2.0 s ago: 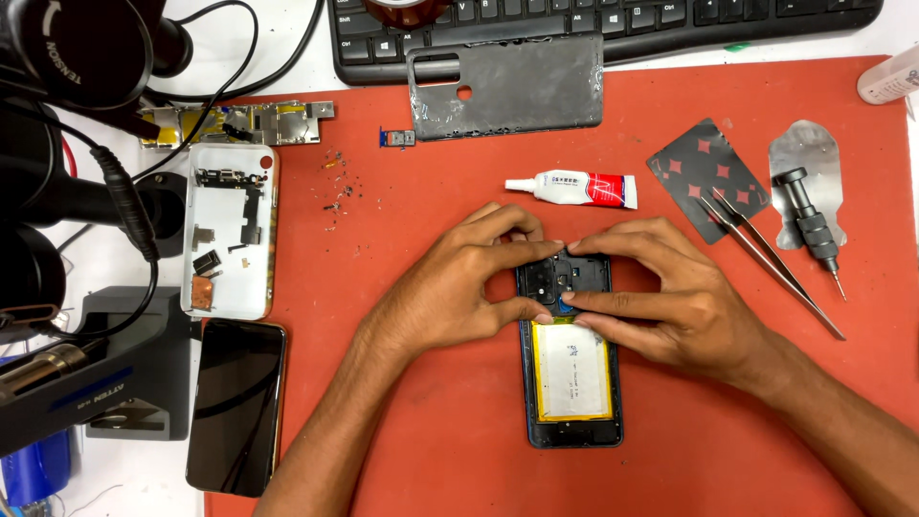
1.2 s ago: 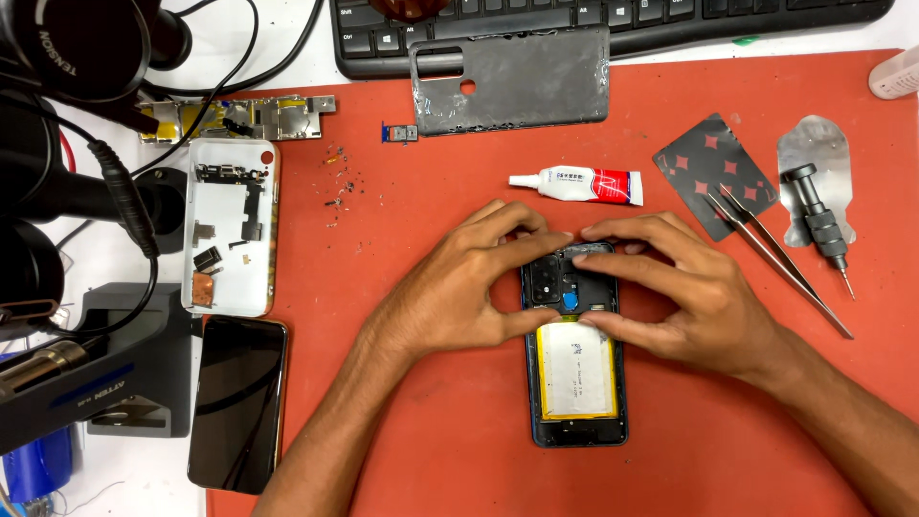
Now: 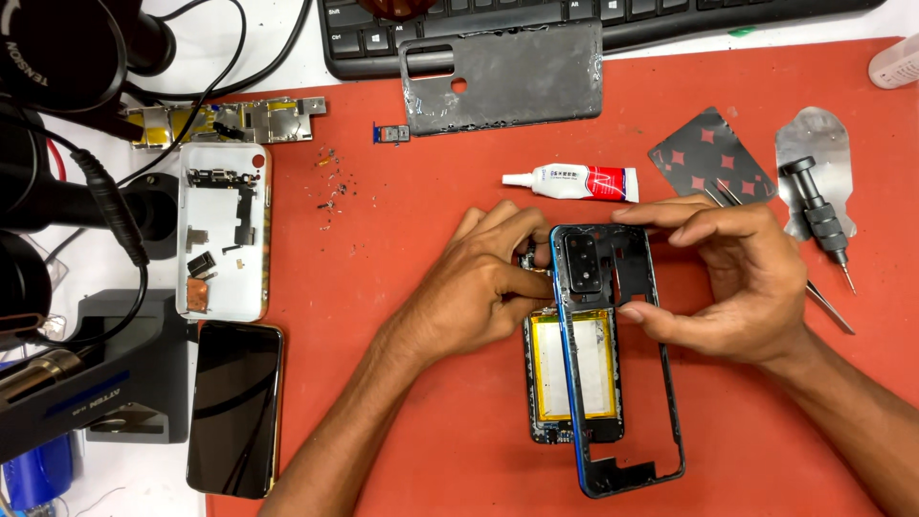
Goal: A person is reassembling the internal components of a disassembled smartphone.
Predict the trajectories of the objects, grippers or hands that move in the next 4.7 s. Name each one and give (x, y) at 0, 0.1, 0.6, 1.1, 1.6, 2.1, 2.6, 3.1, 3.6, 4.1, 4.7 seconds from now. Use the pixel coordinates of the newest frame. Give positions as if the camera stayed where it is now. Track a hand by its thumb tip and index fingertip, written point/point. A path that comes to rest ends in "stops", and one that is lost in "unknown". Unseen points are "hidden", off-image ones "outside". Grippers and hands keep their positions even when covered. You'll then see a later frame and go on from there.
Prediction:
blue and black phone midframe with camera cover: (617, 355) (615, 354) (610, 352) (609, 352) (567, 351) stops
left hand: (553, 291)/(549, 309) (546, 285)/(551, 307) (561, 297)/(539, 305) (559, 294)/(544, 301) (544, 311)/(550, 223) (550, 315)/(562, 252) (555, 313)/(562, 254) (555, 313)/(560, 252) (556, 311)/(561, 266) (555, 314)/(567, 258) (553, 316)/(555, 252)
right hand: (625, 314)/(685, 244) (624, 314)/(682, 241) (618, 312)/(675, 243) (614, 313)/(670, 241) (576, 333)/(620, 271) (577, 322)/(620, 262) (578, 315)/(588, 277) (586, 315)/(570, 296) (586, 316)/(573, 300) (579, 318)/(574, 239) (581, 309)/(571, 245)

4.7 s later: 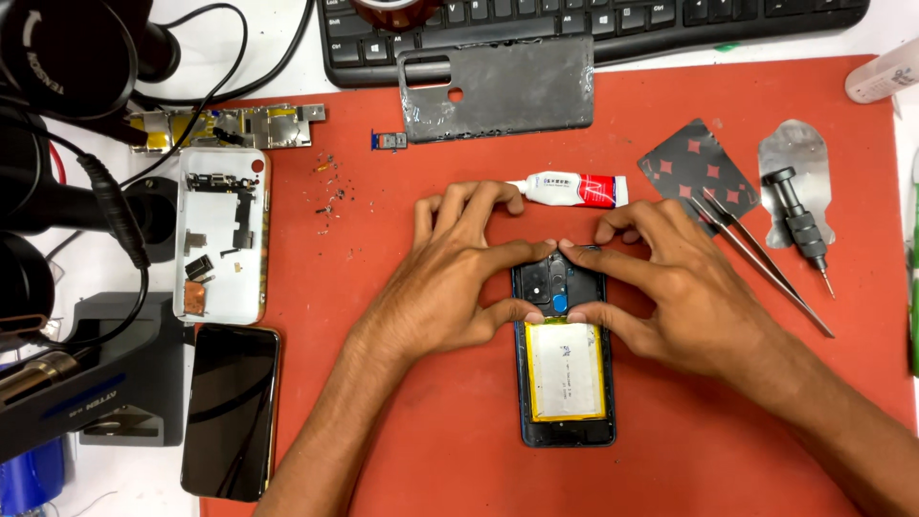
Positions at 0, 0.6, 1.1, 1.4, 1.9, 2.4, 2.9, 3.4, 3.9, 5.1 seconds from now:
opened smartphone with yellow-edged battery: (563, 349) (564, 347) (565, 354) (572, 358) (554, 353) (560, 334) (572, 300) (582, 271) (582, 258) (610, 300)
blue and black phone midframe with camera cover: (563, 346) (564, 345) (565, 352) (571, 356) (552, 351) (559, 333) (571, 299) (581, 270) (580, 257) (609, 306)
left hand: (546, 318)/(549, 256) (541, 314)/(528, 257) (541, 327)/(533, 272) (554, 335)/(543, 275) (527, 241)/(520, 267) (521, 227)/(530, 240) (534, 262)/(529, 286) (539, 291)/(539, 315) (530, 250)/(519, 237) (539, 363)/(538, 341)
right hand: (574, 311)/(564, 249) (572, 311)/(576, 253) (575, 324)/(576, 272) (594, 261)/(585, 284) (585, 252)/(570, 273) (594, 275)/(597, 305) (619, 249)/(611, 282) (617, 266)/(616, 273) (632, 242)/(617, 244) (660, 299)/(665, 293)

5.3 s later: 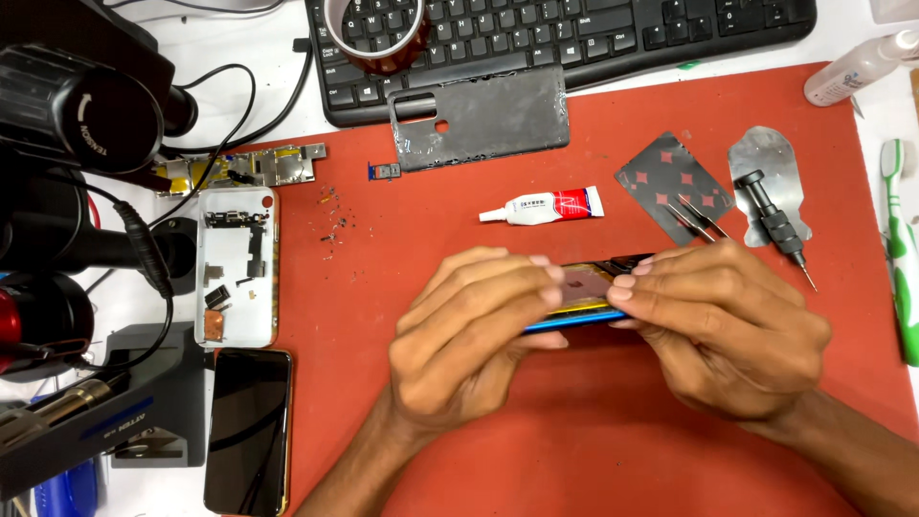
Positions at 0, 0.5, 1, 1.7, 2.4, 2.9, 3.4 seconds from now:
opened smartphone with yellow-edged battery: (586, 292) (592, 281) (582, 289) (550, 284) (548, 317) (573, 307) (562, 300)
blue and black phone midframe with camera cover: (586, 299) (595, 287) (587, 293) (550, 287) (546, 323) (570, 313) (562, 305)
left hand: (559, 326)/(553, 297) (478, 304)/(521, 308) (561, 303)/(572, 281) (557, 348)/(585, 331) (445, 340)/(455, 336) (553, 378)/(507, 311) (547, 333)/(543, 330)
right hand: (624, 293)/(623, 301) (671, 264)/(704, 260) (612, 287)/(627, 289) (632, 324)/(618, 322) (616, 313)/(622, 319) (612, 325)/(612, 320) (611, 331)/(607, 322)

